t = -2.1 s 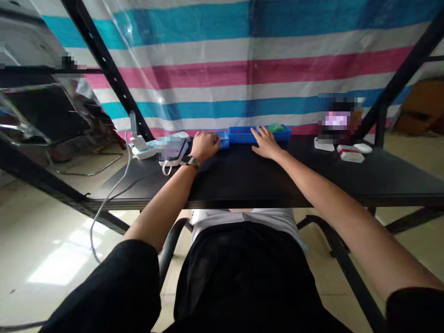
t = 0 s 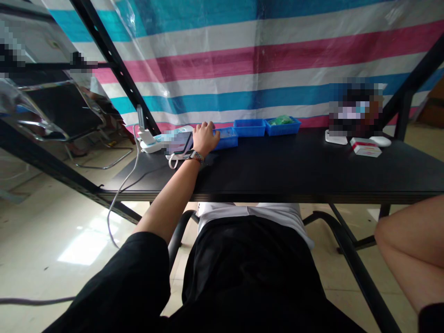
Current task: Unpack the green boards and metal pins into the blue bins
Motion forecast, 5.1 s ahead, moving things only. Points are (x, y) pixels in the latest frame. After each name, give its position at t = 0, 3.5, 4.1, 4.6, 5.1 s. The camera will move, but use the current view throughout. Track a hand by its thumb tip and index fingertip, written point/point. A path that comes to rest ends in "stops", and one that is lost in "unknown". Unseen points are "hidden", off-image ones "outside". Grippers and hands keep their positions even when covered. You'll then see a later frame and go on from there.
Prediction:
blue plastic bin: (223, 138) (259, 135) (260, 123) (255, 111) (222, 116)
bunch of small clear bags: (225, 134) (257, 139) (259, 149) stops
left hand: (217, 132)/(215, 127) (250, 139)/(246, 150) (255, 160)/(244, 148) (252, 131)/(244, 107) (225, 125)/(219, 100)

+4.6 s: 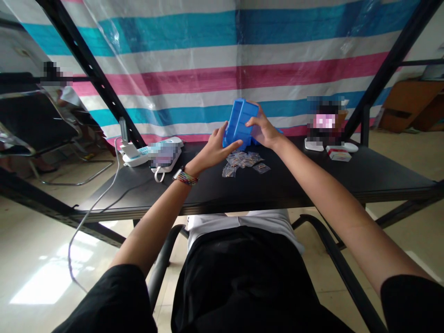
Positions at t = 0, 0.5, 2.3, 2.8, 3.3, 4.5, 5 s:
blue plastic bin: (241, 125) (210, 128) (203, 140) stops
blue plastic bin: (232, 138) (232, 138) (250, 134) (266, 145) (262, 141) (258, 133) hidden
bunch of metal pins: hidden hidden hidden (267, 148) (264, 144) (246, 156) (246, 156)
left hand: (239, 143)/(230, 121) (213, 137)/(206, 114) (237, 128)/(238, 129) (251, 159)/(249, 150) (252, 168)/(250, 162) (252, 167)/(252, 157) (232, 146)/(236, 144)
right hand: (236, 119)/(238, 103) (248, 140)/(242, 125) (265, 120)/(262, 117) (277, 135)/(276, 136) (270, 135)/(270, 132) (265, 134)/(257, 123) unknown

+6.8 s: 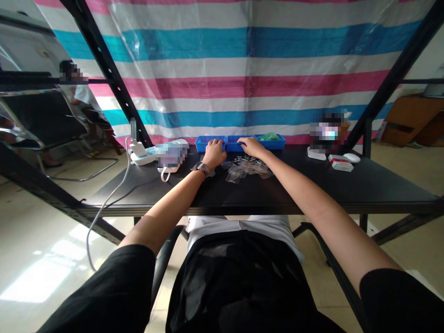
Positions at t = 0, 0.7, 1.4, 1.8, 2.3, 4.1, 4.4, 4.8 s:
blue plastic bin: (271, 142) (271, 142) (271, 142) (274, 143) (278, 149) (281, 139) (279, 140) (275, 142)
bunch of small clear bags: (247, 170) (247, 170) (247, 170) (247, 170) (247, 170) (247, 170) (247, 170) (257, 169)
bunch of green boards: (269, 137) (269, 137) (269, 137) (274, 139) (279, 144) (270, 162) stops
left hand: (223, 152)/(225, 143) (224, 153)/(226, 140) (230, 152)/(234, 140) (232, 152)/(237, 143) (250, 165)/(254, 156) (253, 169)/(256, 154) (251, 169)/(255, 154) (255, 176)/(256, 158)
right hand: (242, 146)/(235, 143) (244, 139)/(239, 137) (289, 140)/(283, 141) (284, 143)/(286, 144) (288, 147)/(289, 148) (293, 130)/(294, 132) unknown

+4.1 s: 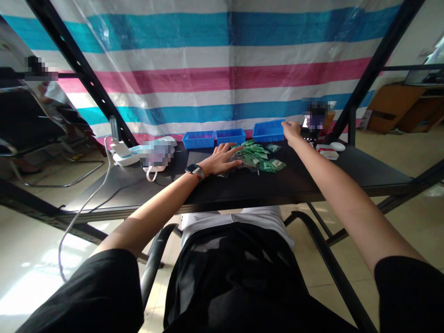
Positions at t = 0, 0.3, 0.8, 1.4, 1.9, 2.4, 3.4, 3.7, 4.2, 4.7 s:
blue plastic bin: (269, 131) (267, 133) (263, 135) (263, 135) (263, 135) (263, 135) (264, 134) (262, 136) stops
bunch of small clear bags: (241, 165) (241, 165) (246, 163) (239, 169) (228, 174) stops
bunch of green boards: (258, 155) (258, 155) (257, 155) (246, 161) (255, 163) (251, 162) (241, 160) stops
left hand: (242, 163)/(244, 148) (239, 164)/(243, 148) (244, 171)/(245, 152) (248, 170)/(238, 153) (259, 155)/(255, 145) unknown

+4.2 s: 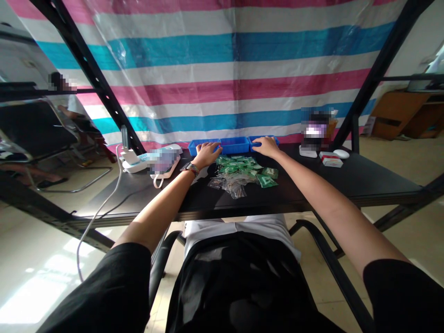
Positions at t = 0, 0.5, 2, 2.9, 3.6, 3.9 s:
left hand: (222, 148)/(223, 144) (223, 149)/(224, 146) (412, 295)/(370, 287) (439, 316)/(417, 301) (441, 315)/(421, 306) (432, 291)/(409, 268)
right hand: (253, 148)/(252, 143) (248, 150)/(247, 138) (175, 208)/(174, 211) (179, 204)/(177, 202) (188, 198)/(184, 197) (191, 198)/(188, 196)

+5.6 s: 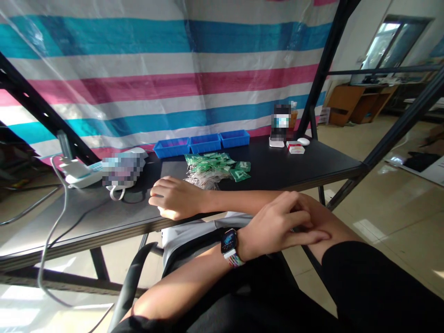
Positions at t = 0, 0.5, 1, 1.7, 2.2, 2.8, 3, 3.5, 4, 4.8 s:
bunch of small clear bags: (206, 179) (216, 188) (207, 178) (205, 163) (199, 145) (206, 158) (204, 167) (204, 167) (214, 166) (208, 173)
bunch of green boards: (216, 164) (214, 165) (210, 166) (209, 160) (209, 158) (213, 161) (221, 163) (221, 163) (225, 165) (224, 165)
left hand: (324, 246)/(305, 234) (218, 156)/(221, 153) (203, 193)/(206, 158) (208, 166)/(202, 162) unknown
right hand: (161, 207)/(158, 204) (211, 187)/(207, 161) (221, 187)/(206, 157) (210, 169)/(207, 159) (201, 154)/(205, 149) (200, 153)/(206, 152) (207, 154)/(209, 152) (228, 144)/(228, 148) (228, 152)/(226, 156) (219, 159)/(217, 157)

